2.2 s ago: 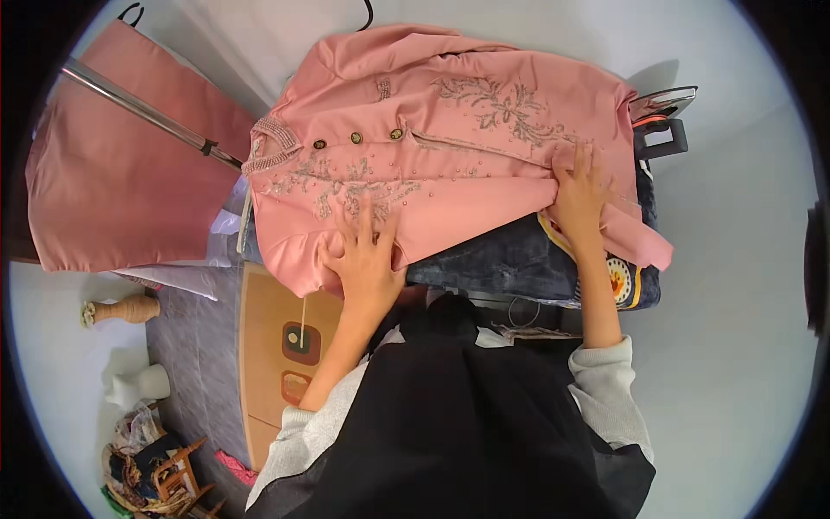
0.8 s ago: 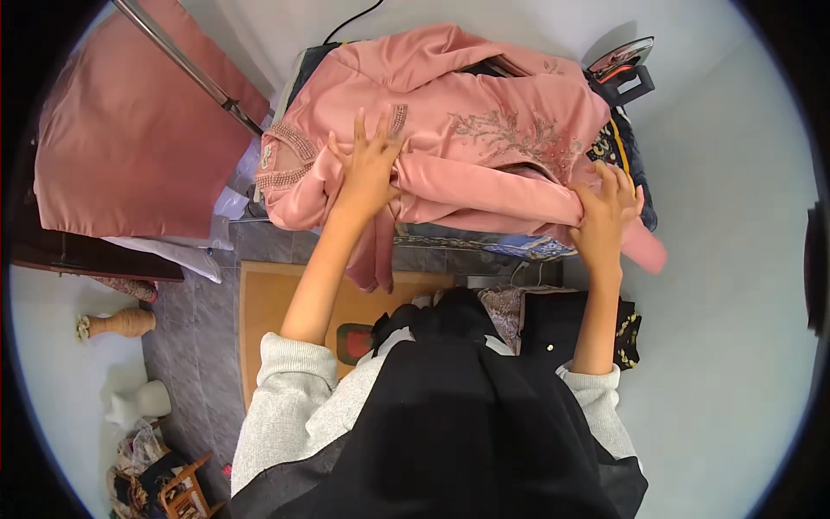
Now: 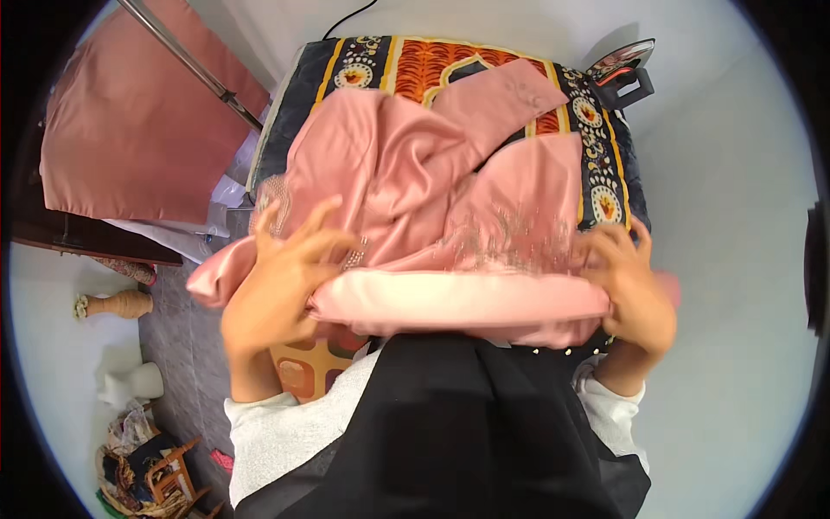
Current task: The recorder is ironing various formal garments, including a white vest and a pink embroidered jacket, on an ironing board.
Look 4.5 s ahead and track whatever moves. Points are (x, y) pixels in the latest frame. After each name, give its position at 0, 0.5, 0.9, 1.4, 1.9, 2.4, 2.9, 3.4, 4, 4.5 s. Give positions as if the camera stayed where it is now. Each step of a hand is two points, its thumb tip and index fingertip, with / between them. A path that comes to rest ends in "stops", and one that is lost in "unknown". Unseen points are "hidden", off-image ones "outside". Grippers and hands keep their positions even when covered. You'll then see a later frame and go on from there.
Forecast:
pink embroidered jacket: (434, 221) (462, 125) (464, 100) (460, 105) (466, 96) (459, 98) (474, 96) (467, 99) (465, 122) (466, 127)
left hand: (317, 311)/(337, 285) (384, 45)/(383, 16) (376, 98)/(357, 63) (313, 137)/(291, 129) (371, 90)/(361, 22) (281, 79)/(287, 61) (338, 57)/(320, 38) (322, 102)/(327, 56) (309, 83)/(321, 61) (298, 105)/(289, 104)
right hand: (601, 300)/(582, 285) (606, 99)/(589, 77) (532, 129)/(531, 93) (552, 186)/(554, 154) (633, 153)/(632, 135) (637, 156)/(635, 138) (473, 175)/(489, 157) (463, 171)/(469, 166) (457, 236)/(460, 225) (607, 196)/(643, 183)

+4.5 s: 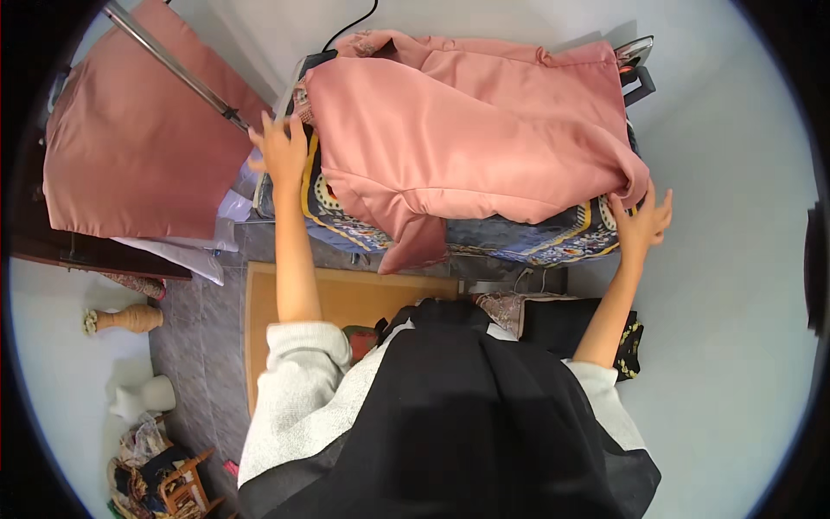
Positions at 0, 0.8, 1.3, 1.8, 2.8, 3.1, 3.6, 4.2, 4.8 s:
pink embroidered jacket: (469, 132) (464, 147) (456, 150) (459, 152) (461, 165) (463, 170) (456, 162) (452, 157) (450, 159)
gray and silver clothes iron: (634, 69) (634, 69) (634, 69) (634, 69) (634, 69) (634, 69) (634, 69) (634, 69) (657, 97)
left hand: (300, 117)/(291, 116) (302, 203)/(285, 211) (309, 159)/(275, 159) (304, 186)/(258, 169) (323, 51)/(316, 39) (322, 71)/(297, 59) (378, 149)/(352, 121) (391, 156)/(376, 129) (469, 197)/(467, 169)
right hand: (613, 195)/(648, 179) (678, 173)/(675, 169) (625, 189)/(631, 201) (638, 190)/(640, 190) (630, 192)/(643, 189) (631, 177)/(644, 183) (627, 171)/(641, 179) (631, 117)/(658, 117) (685, 111)/(694, 108)

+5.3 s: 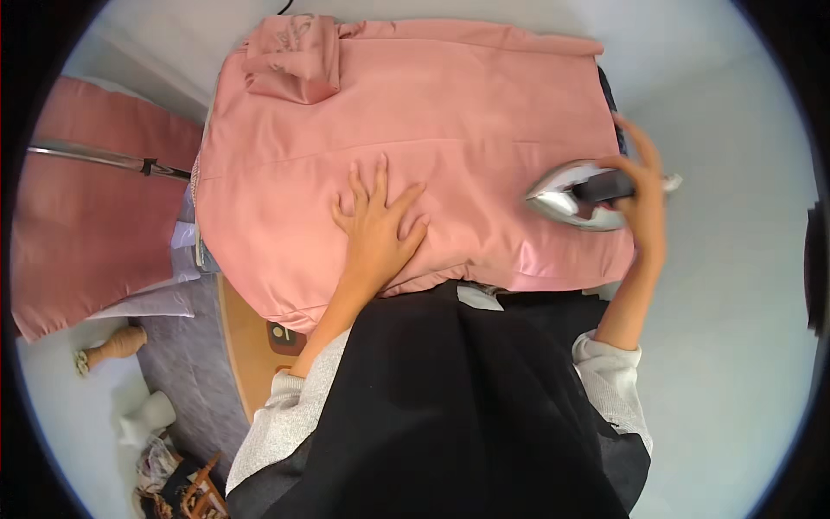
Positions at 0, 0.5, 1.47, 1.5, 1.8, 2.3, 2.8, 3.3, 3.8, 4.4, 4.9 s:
gray and silver clothes iron: (590, 195) (581, 197) (569, 188) (565, 188) (522, 223) (526, 221) (570, 203) (386, 214) (576, 140) (495, 107) (530, 95)
left hand: (423, 222)/(419, 190) (416, 224)/(417, 193) (402, 283)/(412, 244) (402, 283)/(413, 245) (405, 266)/(407, 262) (402, 267)/(411, 255) (392, 272)/(394, 257) (384, 274)/(368, 245) (370, 272)/(360, 240) (394, 194)/(344, 148) (398, 196)/(349, 152)
right hand: (622, 188)/(607, 163) (603, 197)/(604, 179) (610, 180)/(606, 168) (607, 180)/(602, 170) (568, 213)/(564, 214) (570, 216)/(567, 213) (615, 193)/(614, 188) (435, 173)/(430, 176) (609, 124)/(602, 107) (535, 85)/(525, 71) (564, 79)/(551, 62)

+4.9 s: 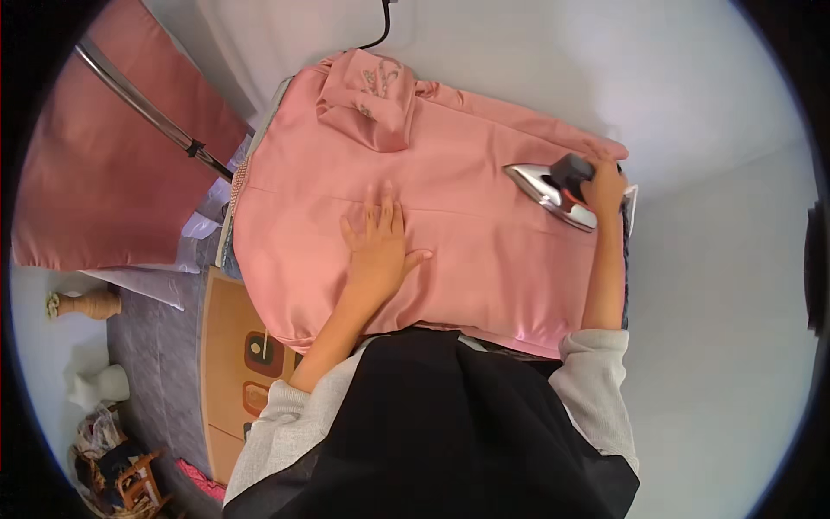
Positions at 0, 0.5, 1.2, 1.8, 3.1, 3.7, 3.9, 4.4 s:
pink embroidered jacket: (423, 210) (423, 210) (423, 210) (423, 210) (423, 210) (443, 222) stops
gray and silver clothes iron: (560, 189) (441, 152) (622, 192) (648, 178) stops
left hand: (427, 256)/(393, 204) (430, 254)/(397, 203) (423, 255)/(389, 205) (421, 257)/(389, 205) (440, 326)/(469, 293) (420, 349)/(442, 328) (415, 349)/(442, 315) (387, 325)/(396, 322)
right hand: (589, 177)/(581, 159) (461, 127)/(459, 108) (645, 196)/(648, 185) (648, 201)/(655, 213) (517, 281)/(542, 240) (537, 342)/(534, 306) (566, 344)/(559, 313) (601, 351)/(587, 336)

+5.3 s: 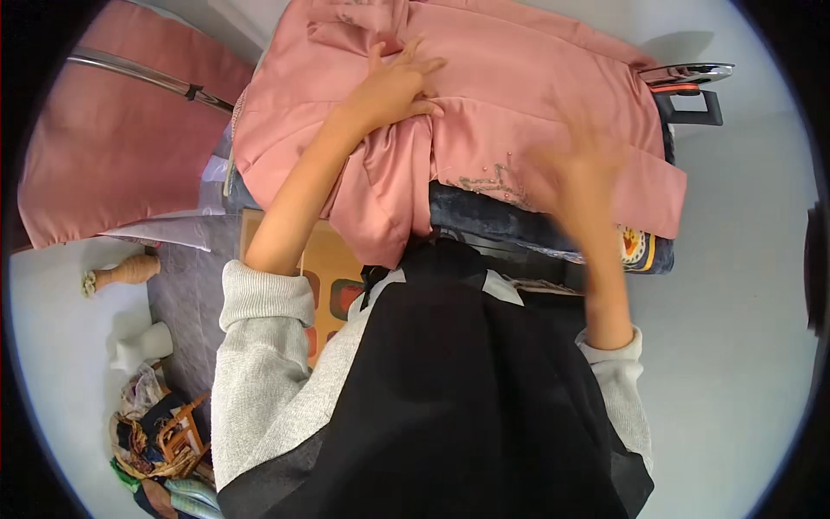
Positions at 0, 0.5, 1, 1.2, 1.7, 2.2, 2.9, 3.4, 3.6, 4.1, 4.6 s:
pink embroidered jacket: (454, 117) (441, 109) (430, 106) (428, 100) (430, 100) (440, 94) (449, 93) (468, 100) (475, 94) (475, 99) (468, 101)
left hand: (435, 112)/(426, 100) (440, 108)/(420, 86) (286, 132)/(261, 100) (306, 102)/(278, 87) (311, 101)/(277, 86) (309, 102)/(277, 92) (407, 168)/(404, 123) (392, 136)/(397, 122) (390, 144)/(394, 132) (370, 175)/(376, 158) (351, 199)/(346, 151)
right hand: (533, 177)/(538, 165) (394, 212)/(400, 206) (434, 85)/(443, 79) (421, 89)/(423, 69) (449, 130)/(445, 125) (626, 64)/(621, 50) (596, 121)/(610, 106) (629, 105)/(621, 93) (681, 103)/(684, 84) (652, 211)/(651, 184) (633, 238)/(640, 194)

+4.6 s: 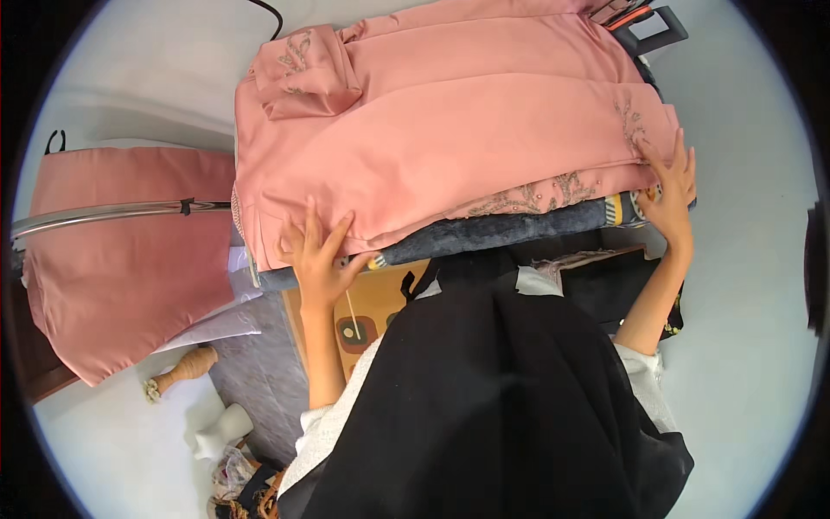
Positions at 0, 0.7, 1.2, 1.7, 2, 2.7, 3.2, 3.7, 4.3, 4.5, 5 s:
gray and silver clothes iron: (642, 22) (642, 22) (642, 22) (642, 22) (642, 22) (642, 22) (642, 22) (635, 9) (520, 159) (569, 126) (512, 159)
left hand: (372, 254)/(350, 214) (329, 256)/(309, 224) (296, 258)/(302, 231) (262, 263)/(267, 250) (270, 265)/(275, 249) (418, 235)/(406, 196) (458, 237)/(444, 201) (456, 236)/(449, 208) (455, 233)/(446, 215) (454, 230)/(445, 216) (456, 226)/(442, 221)
right hand: (649, 189)/(641, 143) (658, 175)/(647, 144) (671, 174)/(659, 142) (673, 176)/(659, 143) (673, 178)/(659, 142) (662, 186)/(655, 152) (679, 64)/(693, 56) (654, 23)/(659, 21) (542, 140)/(540, 139) (588, 118)/(581, 100) (531, 144)/(518, 137)

